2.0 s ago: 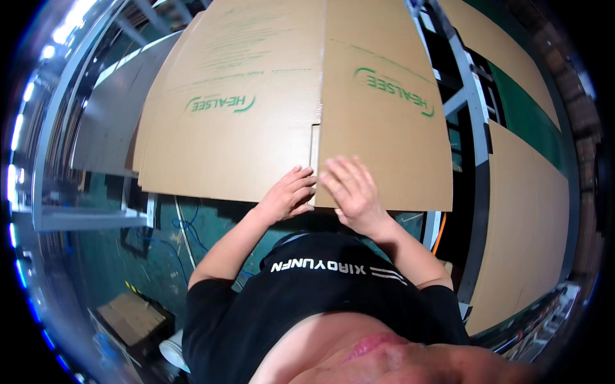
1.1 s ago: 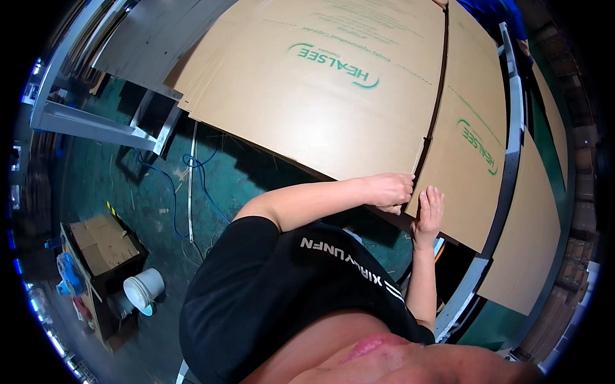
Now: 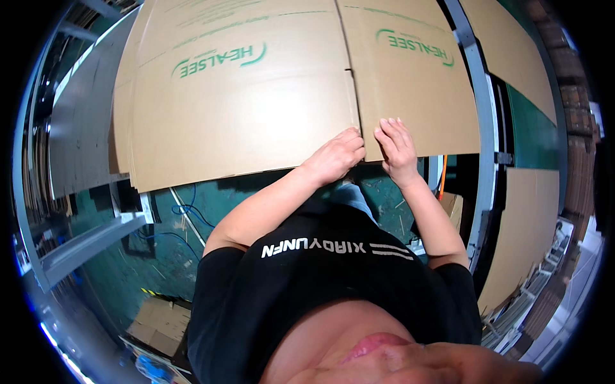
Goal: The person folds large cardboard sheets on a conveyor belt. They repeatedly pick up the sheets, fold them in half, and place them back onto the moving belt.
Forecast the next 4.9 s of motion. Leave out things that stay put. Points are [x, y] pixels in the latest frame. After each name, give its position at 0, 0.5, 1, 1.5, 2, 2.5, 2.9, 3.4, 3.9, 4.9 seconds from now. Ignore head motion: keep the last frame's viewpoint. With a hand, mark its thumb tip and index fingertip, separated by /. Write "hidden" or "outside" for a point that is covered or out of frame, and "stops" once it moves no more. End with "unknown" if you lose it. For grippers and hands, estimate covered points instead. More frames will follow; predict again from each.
large cardboard sheet with green print: [307, 77] [305, 80] [294, 77] [294, 84] [309, 59] [299, 31] [296, 18] [329, 24] stops
large cardboard sheet with green print: [514, 58] [514, 58] [514, 58] [514, 58] [514, 58] [514, 58] [520, 74] [561, 111] [535, 133] [483, 115]
left hand: [357, 162]/[355, 158] [355, 167]/[354, 164] [349, 172]/[354, 153] [345, 171]/[343, 169] [347, 165]/[351, 146] [303, 160]/[309, 150] [301, 163]/[308, 143] [371, 124]/[378, 109] [501, 135]/[499, 138] [398, 49]/[385, 48]
right hand: [386, 143]/[379, 131] [366, 151]/[360, 138] [464, 66]/[461, 70] [473, 67]/[473, 83] [454, 67]/[450, 74] [500, 134]/[503, 127] [506, 102]/[506, 95] [567, 165]/[572, 162] unknown

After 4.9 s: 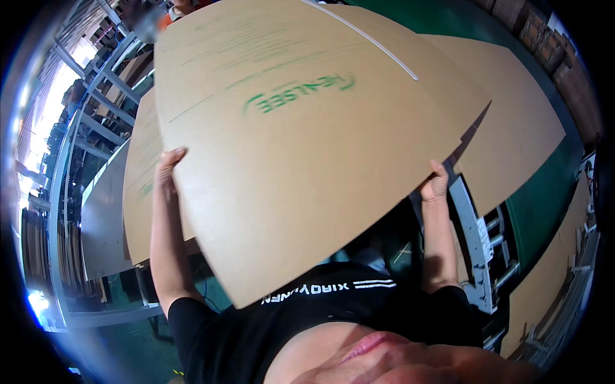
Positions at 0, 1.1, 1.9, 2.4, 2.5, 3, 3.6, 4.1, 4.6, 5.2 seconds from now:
large cardboard sheet with green print: [307, 134] [209, 164] [195, 162] [174, 176] [167, 182] [178, 182] [197, 174] [194, 167] [201, 180] [205, 163]
left hand: [183, 149]/[188, 150] [231, 234]/[225, 214] [219, 239]/[217, 226] [220, 238]/[217, 228] [220, 237]/[217, 228] [218, 235]/[213, 222] [215, 238]/[214, 225] [214, 251]/[218, 244] [215, 233]/[218, 219] [221, 237]/[215, 217]
right hand: [429, 163]/[423, 150] [244, 212]/[232, 193] [355, 127]/[372, 108] [399, 72]/[408, 49] [284, 140]/[275, 118] [249, 218]/[232, 208] [324, 87]/[323, 100] [326, 92]/[334, 103] [326, 92]/[342, 98] [311, 92]/[324, 99]

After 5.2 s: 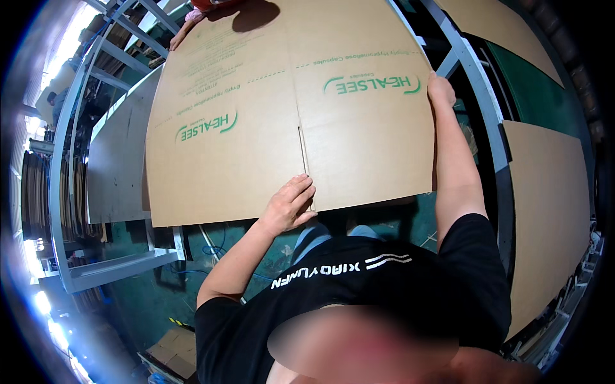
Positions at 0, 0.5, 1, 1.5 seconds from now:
large cardboard sheet with green print: [288, 110] [300, 96] [328, 90] [360, 72]
large cardboard sheet with green print: [504, 36] [504, 36] [504, 36] [554, 128]
left hand: [314, 213]/[314, 188] [309, 210]/[312, 187] [278, 211]/[284, 192] [325, 188]/[320, 160]
right hand: [432, 71]/[437, 82] [432, 96]/[438, 101] [524, 226]/[527, 224] [517, 179]/[519, 168]

